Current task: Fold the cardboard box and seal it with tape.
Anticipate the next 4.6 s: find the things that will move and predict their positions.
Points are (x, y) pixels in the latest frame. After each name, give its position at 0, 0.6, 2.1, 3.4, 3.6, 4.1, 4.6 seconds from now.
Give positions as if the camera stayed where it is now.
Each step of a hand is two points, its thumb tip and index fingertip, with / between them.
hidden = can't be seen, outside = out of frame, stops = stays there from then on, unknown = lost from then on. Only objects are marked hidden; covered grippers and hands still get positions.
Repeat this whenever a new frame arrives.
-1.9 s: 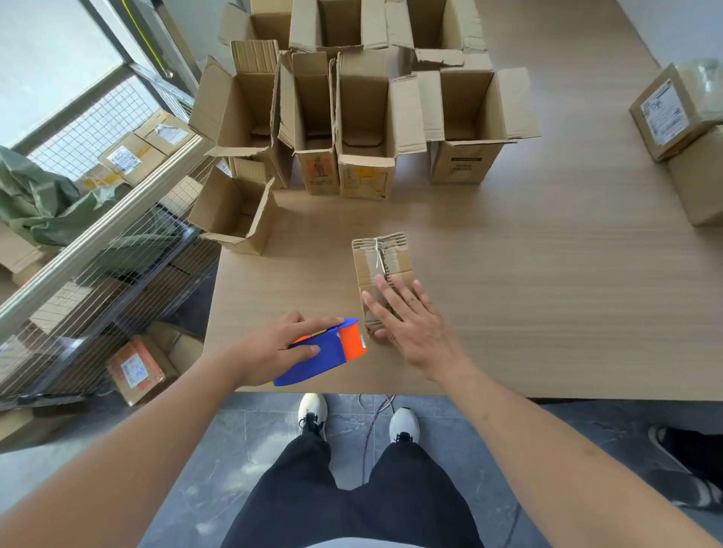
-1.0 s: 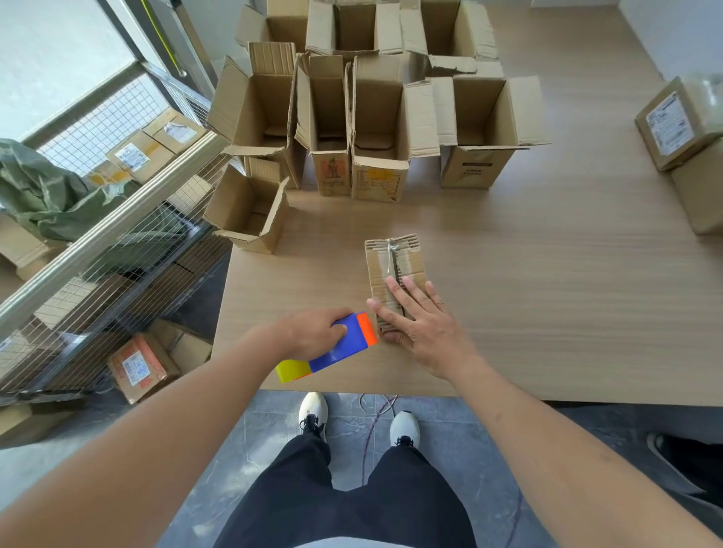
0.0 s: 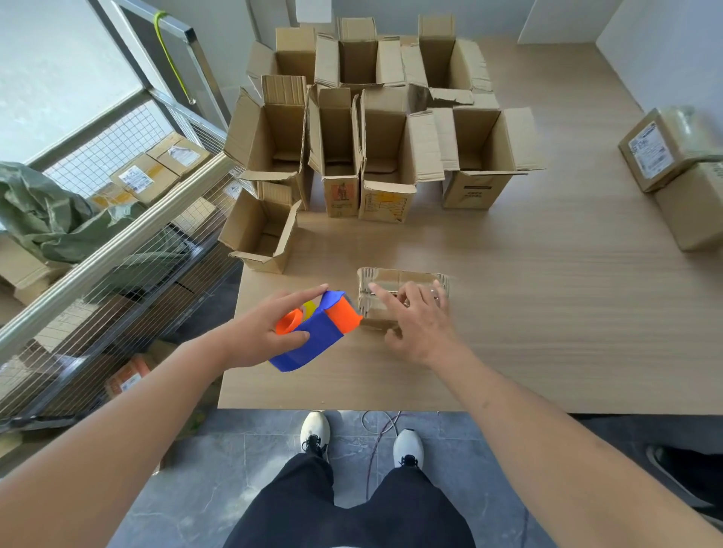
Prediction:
blue and orange tape dispenser: (314, 331) (296, 326) (344, 349) (326, 356) (328, 355) (321, 360) (325, 365)
small cardboard box with worn, taped flaps: (402, 296) (392, 280) (395, 290) (395, 290) (395, 290) (392, 285) (389, 285)
left hand: (305, 333)/(323, 287) (274, 342)/(310, 297) (332, 344)/(370, 311) (336, 344)/(351, 315) (340, 342)/(355, 314) (329, 352)/(341, 322) (336, 340)/(348, 320)
right hand: (394, 332)/(378, 287) (384, 330)/(371, 307) (384, 325)/(381, 326) (429, 326)/(427, 330) (436, 323)/(441, 314) (380, 338)/(381, 297) (378, 339)/(378, 300)

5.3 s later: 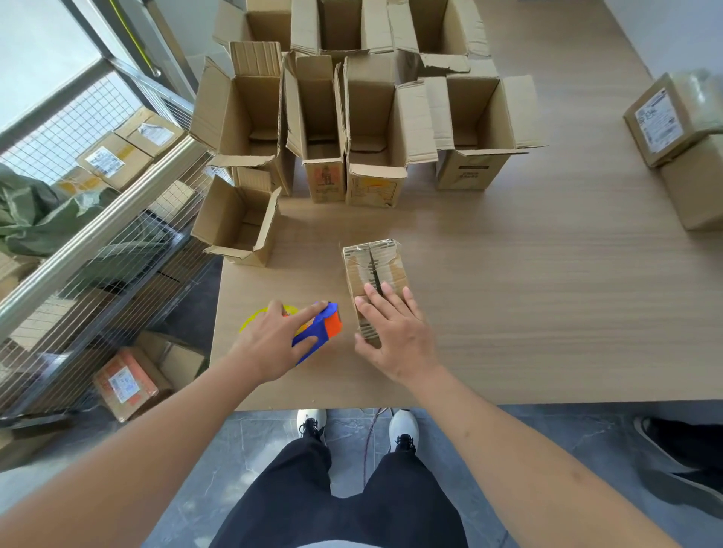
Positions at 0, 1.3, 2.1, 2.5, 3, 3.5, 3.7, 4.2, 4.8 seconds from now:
blue and orange tape dispenser: (307, 331) (280, 341) stops
small cardboard box with worn, taped flaps: (377, 287) (379, 292) (389, 287) (387, 287) (387, 288) (386, 290) (385, 290) (402, 291) (416, 308)
left hand: (316, 333)/(321, 295) (376, 335)/(378, 297) (390, 339)/(386, 312) (387, 337)/(388, 308) (371, 342)/(370, 300) (366, 345)/(371, 298) (356, 346)/(370, 303) (400, 352)/(395, 324) (387, 343)/(394, 304)
right hand: (359, 333)/(362, 297) (424, 326)/(425, 310) (407, 334)/(421, 296) (416, 333)/(404, 312) (400, 336)/(407, 319) (393, 342)/(404, 317) (405, 336)/(404, 314) (415, 349)/(427, 304) (459, 312)/(419, 284)

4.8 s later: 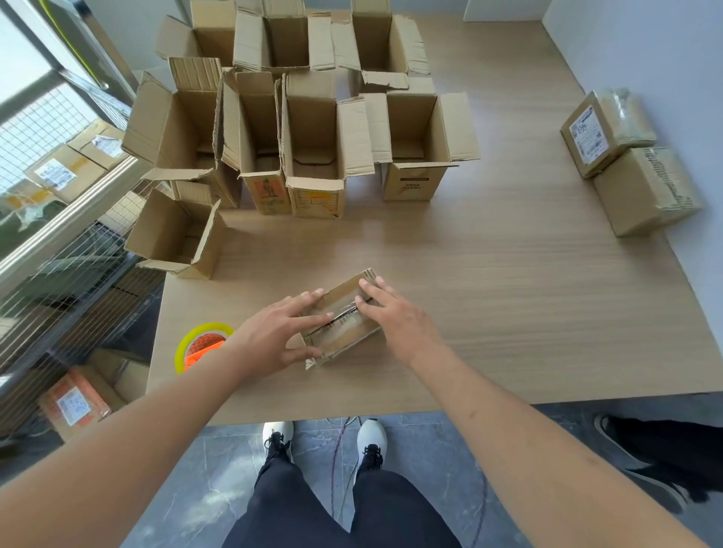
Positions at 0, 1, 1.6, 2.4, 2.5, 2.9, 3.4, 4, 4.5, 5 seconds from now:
small cardboard box with worn, taped flaps: (341, 318) (345, 309) (330, 317) (327, 306) (324, 306) (322, 302) (313, 294) (317, 267) (517, 289) outside
left hand: (320, 353)/(329, 314) (321, 366)/(330, 332) (318, 373)/(330, 344) (294, 359)/(322, 329) (295, 357)/(324, 326) (274, 337)/(290, 294) (265, 316)/(271, 271) (268, 254)/(283, 202) (384, 208)/(398, 149) (640, 276)/(635, 212)
right hand: (394, 320)/(355, 293) (335, 367)/(344, 311) (344, 370)/(327, 321) (319, 365)/(332, 318) (316, 355)/(330, 317) (311, 346)/(326, 302) (305, 332)/(320, 279) (304, 271)/(350, 219) (470, 267)/(542, 199) outside

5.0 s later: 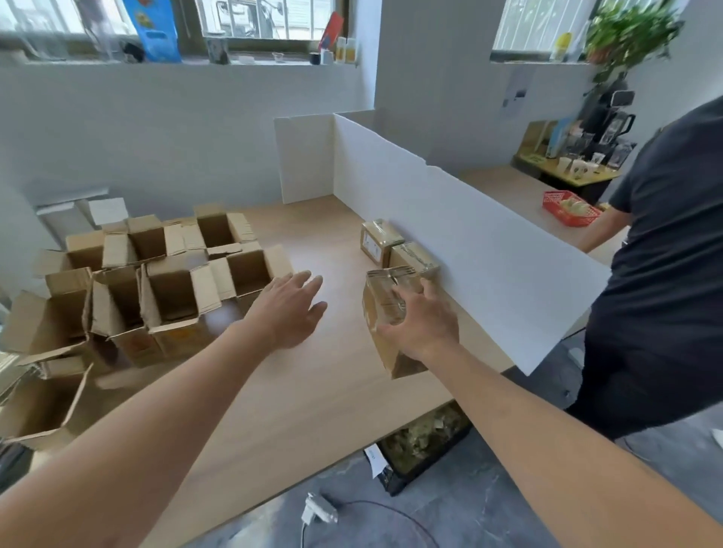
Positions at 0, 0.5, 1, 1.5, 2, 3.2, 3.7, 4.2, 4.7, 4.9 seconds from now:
small cardboard box with worn, taped flaps: (395, 319) (432, 310) (444, 304) (435, 307) (430, 309) (439, 296) (436, 303) stops
left hand: (322, 302)/(317, 277) (388, 279)/(383, 262) (416, 271)/(409, 262) (428, 279)/(418, 275) (421, 292)/(412, 287) (417, 277)/(407, 270) (403, 245)/(386, 237) (351, 277)/(325, 274) (177, 371)/(147, 358) (88, 418)/(64, 409)
right hand: (379, 322)/(395, 286) (428, 297)/(437, 273) (448, 283)/(454, 266) (445, 292)/(446, 275) (435, 295)/(441, 279) (431, 277)/(430, 270) (418, 237)/(409, 231) (369, 259)/(352, 255) (197, 350)/(191, 334) (116, 393)/(115, 371)

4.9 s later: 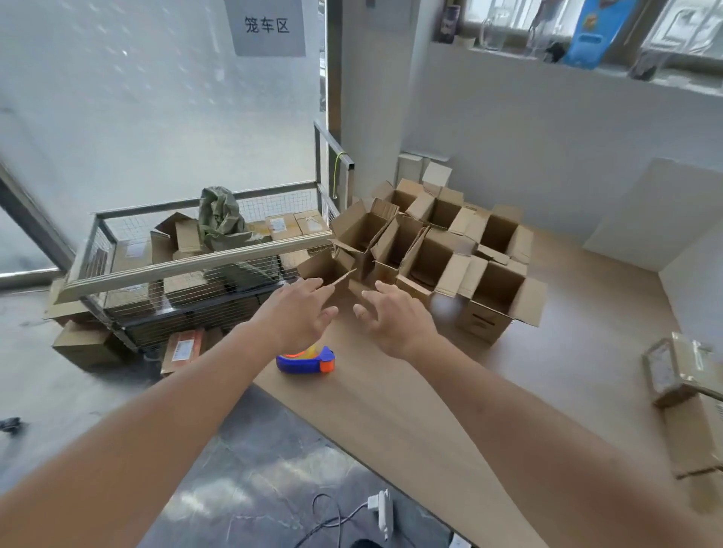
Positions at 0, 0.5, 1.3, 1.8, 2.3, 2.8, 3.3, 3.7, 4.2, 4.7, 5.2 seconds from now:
blue and orange tape dispenser: (306, 359) (306, 359) (306, 359) (306, 359) (306, 359) (306, 359) (306, 359) (303, 353) (305, 355) (326, 346) (338, 347)
small plain cardboard box: (328, 270) (328, 270) (321, 276) (339, 292) (375, 345) (389, 360) (376, 358) (369, 355) (360, 347) (355, 339) (369, 346)
left hand: (334, 306)/(329, 288) (293, 272)/(293, 261) (291, 274)/(299, 268) (317, 291)/(328, 282) (351, 342)/(357, 332) (362, 374)/(372, 359) (356, 366)/(352, 356) (312, 372)/(322, 340) (295, 368)/(320, 333) (309, 356)/(340, 324) (318, 357)/(361, 339)
right hand: (356, 305)/(365, 289) (309, 279)/(316, 276) (310, 293)/(301, 290) (341, 319)/(338, 321) (395, 369)/(393, 366) (404, 389)/(427, 342) (387, 377)/(392, 365) (385, 376)/(389, 362) (379, 373)/(384, 359) (365, 366)/(372, 353) (379, 365)/(375, 359)

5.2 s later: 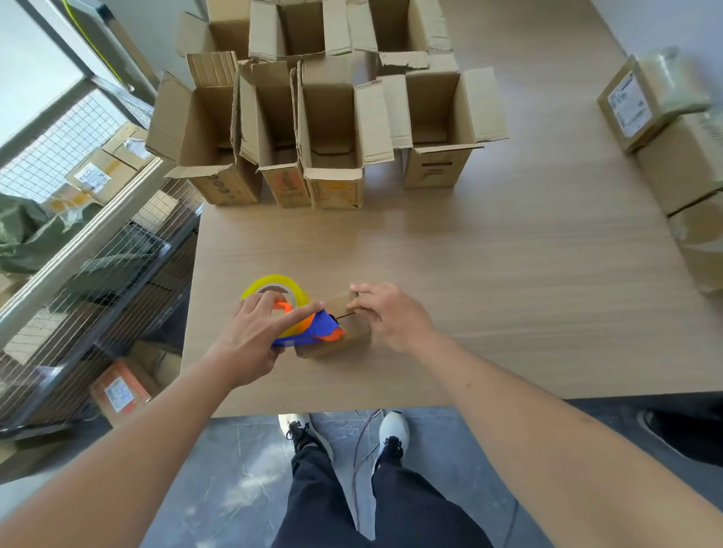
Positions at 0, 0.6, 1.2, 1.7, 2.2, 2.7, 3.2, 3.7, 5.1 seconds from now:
blue and orange tape dispenser: (291, 313) (293, 313) (294, 313) (297, 322) (294, 334) (301, 332) (302, 332) (304, 329) (302, 342)
left hand: (278, 349)/(318, 298) (273, 352)/(318, 304) (276, 351)/(321, 302) (314, 352)/(323, 302) (310, 362)/(314, 312) (314, 360)/(322, 311) (318, 356)/(330, 309) (319, 347)/(334, 303) (309, 325)/(329, 298)
right hand: (358, 308)/(348, 303) (342, 320)/(331, 316) (344, 315)/(334, 313) (342, 313)/(335, 312) (348, 319)/(340, 318) (371, 320)/(364, 318) (396, 323)/(392, 325) (390, 314)/(386, 314) (366, 301)/(352, 304)

